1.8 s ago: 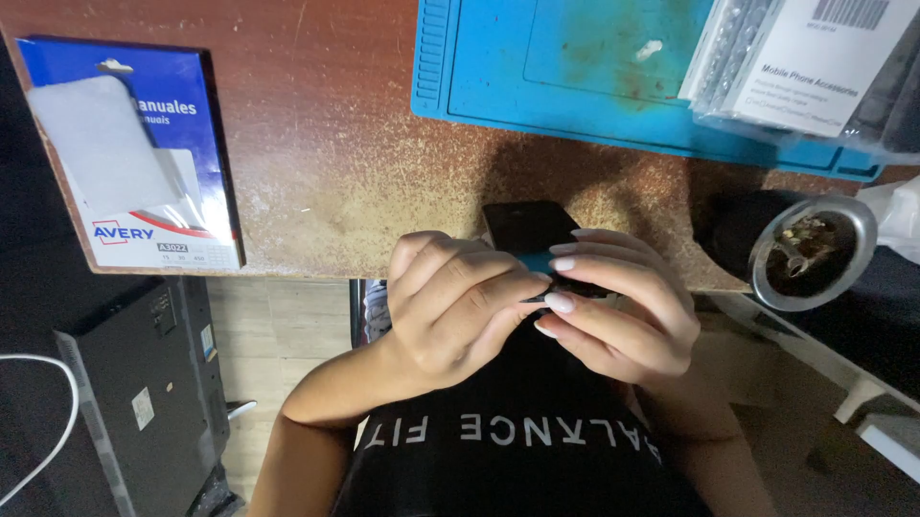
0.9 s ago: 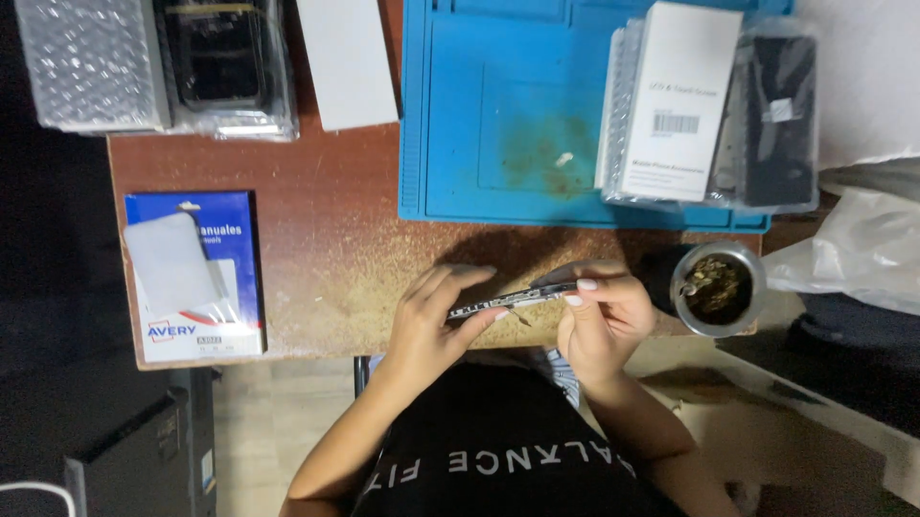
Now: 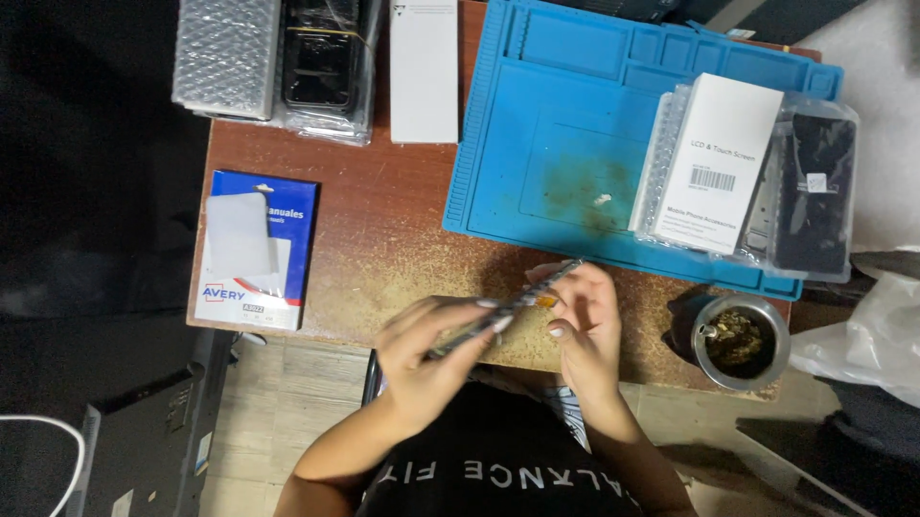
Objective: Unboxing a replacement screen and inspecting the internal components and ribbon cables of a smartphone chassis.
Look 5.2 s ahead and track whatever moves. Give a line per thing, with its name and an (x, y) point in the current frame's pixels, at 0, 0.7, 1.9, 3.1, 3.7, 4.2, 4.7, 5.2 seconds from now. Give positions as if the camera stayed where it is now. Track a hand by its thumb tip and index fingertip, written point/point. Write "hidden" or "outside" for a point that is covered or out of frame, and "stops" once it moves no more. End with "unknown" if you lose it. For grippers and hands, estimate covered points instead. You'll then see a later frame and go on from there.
black cracked phone screen: (506, 309) (537, 320) (551, 341) (522, 312) (523, 309) (523, 310) (536, 313) (545, 341)
left hand: (494, 328)/(484, 310) (557, 331)/(550, 295) (527, 342)/(571, 329) (527, 321)/(547, 313) (529, 316)/(547, 309) (529, 318)/(546, 311) (543, 328)/(561, 319) (511, 345)/(537, 309)
right hand: (554, 325)/(575, 269) (542, 306)/(542, 288) (553, 317)/(526, 286) (547, 338)/(537, 346) (551, 336)/(542, 340) (546, 337)/(544, 342) (548, 338)/(549, 333) (592, 366)/(599, 354)

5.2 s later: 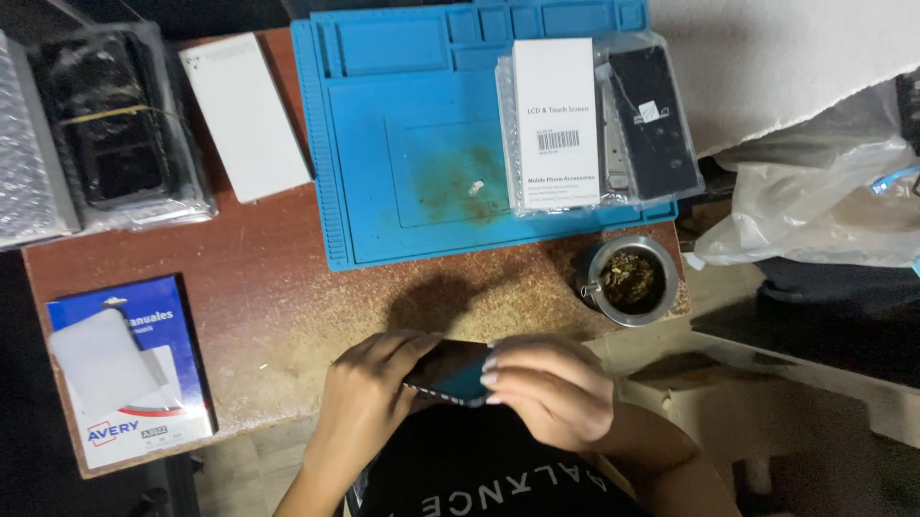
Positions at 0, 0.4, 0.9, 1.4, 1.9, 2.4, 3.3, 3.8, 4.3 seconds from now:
black cracked phone screen: (448, 371) (442, 388) (524, 340) (700, 142) (656, 116) (653, 128) stops
metal-rimmed mate cup: (631, 280) (631, 280) (631, 280) (631, 280) (631, 280) (631, 280) (640, 279) (657, 279) (657, 279)
left hand: (425, 380)/(436, 337) (399, 360)/(417, 336) (450, 375)/(438, 381) (416, 359)/(423, 343) (416, 343)/(423, 328) (401, 355)/(416, 342) (386, 459)/(446, 436) outside/(490, 505) (327, 194)/(240, 167)
right hand: (489, 388)/(488, 376) (520, 428)/(495, 337) (571, 378)/(540, 325) (721, 141)/(708, 139) (668, 104)/(700, 131) (709, 211)/(713, 190) (602, 294)/(668, 262) (636, 306)/(722, 260) (650, 385)/(630, 348)

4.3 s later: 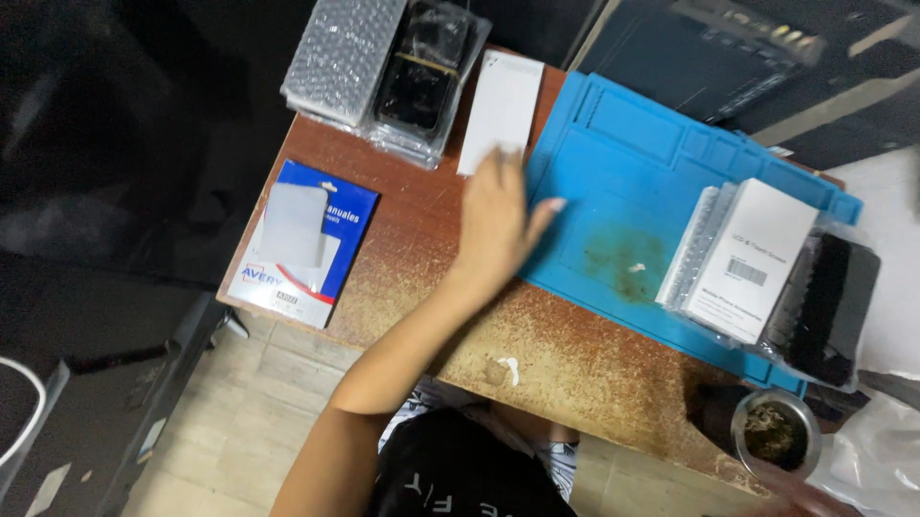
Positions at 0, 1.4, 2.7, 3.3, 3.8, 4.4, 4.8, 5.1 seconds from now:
white LCD screen box: (500, 112) (529, 317) (502, 317) (512, 322) (538, 333) (491, 334) (496, 345) (501, 350)
left hand: (561, 204)/(518, 152) (529, 261)/(541, 227) (484, 261)/(603, 282) (504, 294)/(591, 291) (582, 414)/(576, 281) (561, 384)/(583, 314) (560, 396)/(590, 337) (548, 396)/(588, 344)
right hand: (780, 515)/(762, 474) (599, 387)/(613, 360) (562, 414)/(537, 378) (564, 393)/(571, 361) (586, 405)/(610, 346) (586, 393)/(592, 365) (578, 400)/(579, 367) (571, 395)/(565, 372)

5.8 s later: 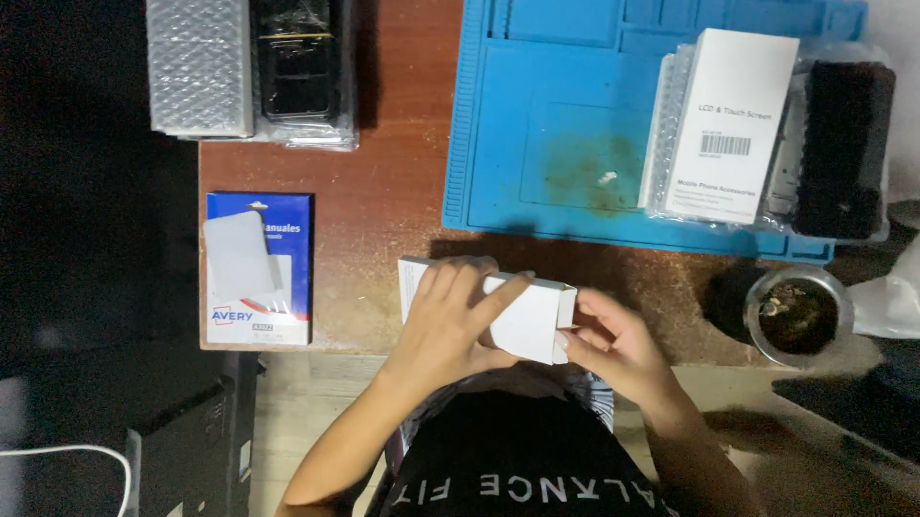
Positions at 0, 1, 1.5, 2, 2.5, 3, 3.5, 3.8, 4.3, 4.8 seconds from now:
white LCD screen box: (486, 307) (454, 253) (463, 215) (466, 249) (450, 308) (423, 263) (398, 262) (397, 259) (376, 246) (373, 251)
replacement screen in bubble wrap: hidden hidden hidden hidden hidden (553, 285) (541, 255) (538, 259) (546, 275) (536, 281)
left hand: (518, 351)/(528, 278) (509, 313)/(543, 229) (520, 282)/(589, 245) (522, 328)/(572, 269) (534, 413)/(540, 288) (474, 328)/(494, 231) (462, 313)/(471, 220) (439, 306)/(459, 223) (422, 276)/(350, 215) (504, 306)/(487, 255)
right hand: (552, 340)/(555, 294) (564, 289)/(564, 265) (556, 261)/(556, 238) (545, 286)/(543, 255) (548, 314)/(525, 287) (588, 299)/(583, 303) (602, 283)/(617, 235) (595, 274)/(593, 260) (618, 273)/(613, 274) (602, 276)/(595, 270)

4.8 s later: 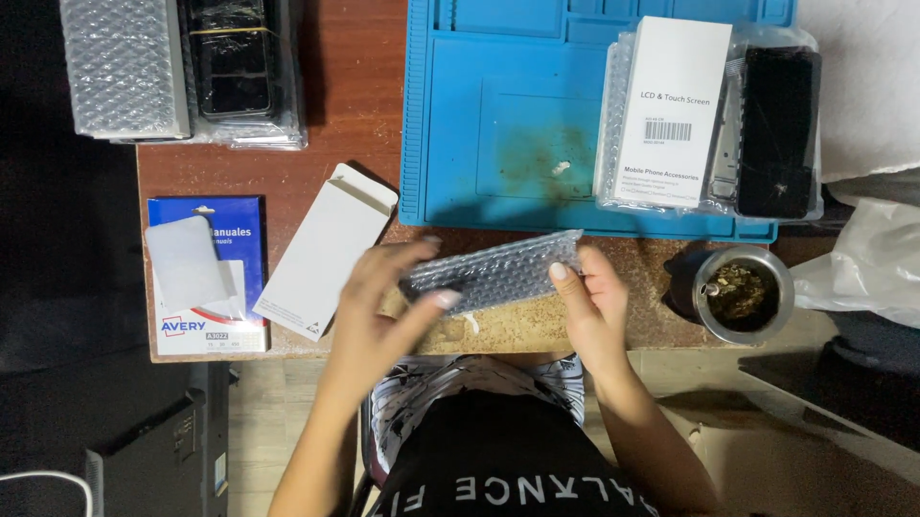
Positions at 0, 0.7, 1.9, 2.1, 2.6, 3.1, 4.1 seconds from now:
replacement screen in bubble wrap: (492, 273) (502, 278) (500, 289) (500, 286) (496, 284) (497, 289) (502, 291)
left hand: (455, 299)/(437, 248) (493, 300)/(476, 276) (517, 287)/(505, 297) (508, 289)/(498, 304) (494, 298)/(486, 297) (493, 302)/(484, 298) (495, 309)/(483, 310)
right hand: (560, 265)/(553, 259) (539, 267)/(542, 237) (519, 280)/(516, 257) (516, 277)/(516, 265) (515, 284)/(509, 274) (517, 291)/(509, 268) (525, 288)/(516, 279)

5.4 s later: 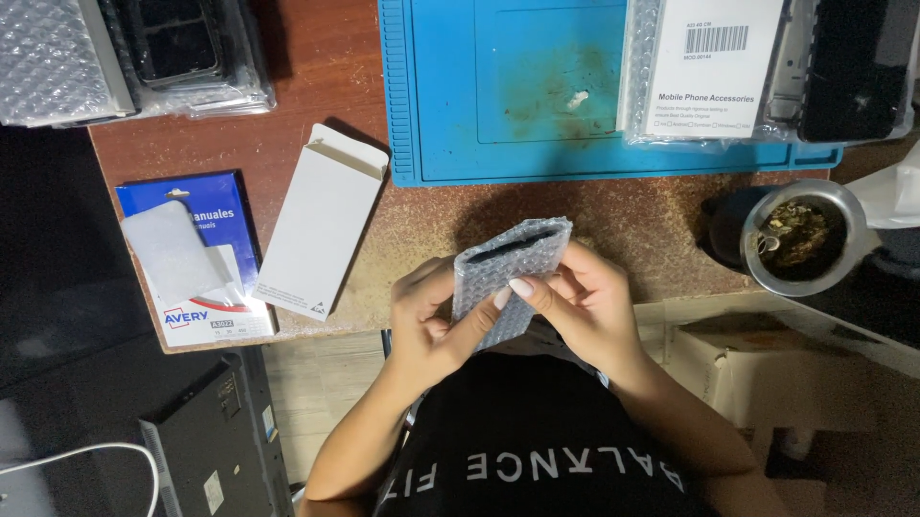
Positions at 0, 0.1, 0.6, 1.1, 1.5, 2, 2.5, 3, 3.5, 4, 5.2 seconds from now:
replacement screen in bubble wrap: (506, 280) (507, 280) (508, 275) (508, 277) (512, 281) (462, 264) (434, 245) (446, 264) (453, 280) (466, 252) (476, 276)
left hand: (504, 296)/(492, 288) (505, 294)/(485, 298) (510, 289)/(491, 284) (503, 284)/(488, 277) (508, 290)/(488, 290) (468, 327)/(489, 278) (480, 294)/(510, 295) (281, 286)/(346, 208) (442, 296)/(440, 283) (357, 246)/(375, 252) (367, 246)/(384, 281)
right hand: (519, 282)/(515, 249) (517, 280)/(517, 252) (523, 272)/(521, 245) (521, 271)/(525, 266) (521, 283)/(522, 276) (567, 313)/(566, 299) (527, 298)/(519, 268) (541, 288)/(538, 258) (544, 307)/(538, 274) (582, 270)/(574, 273) (545, 277)/(546, 253)

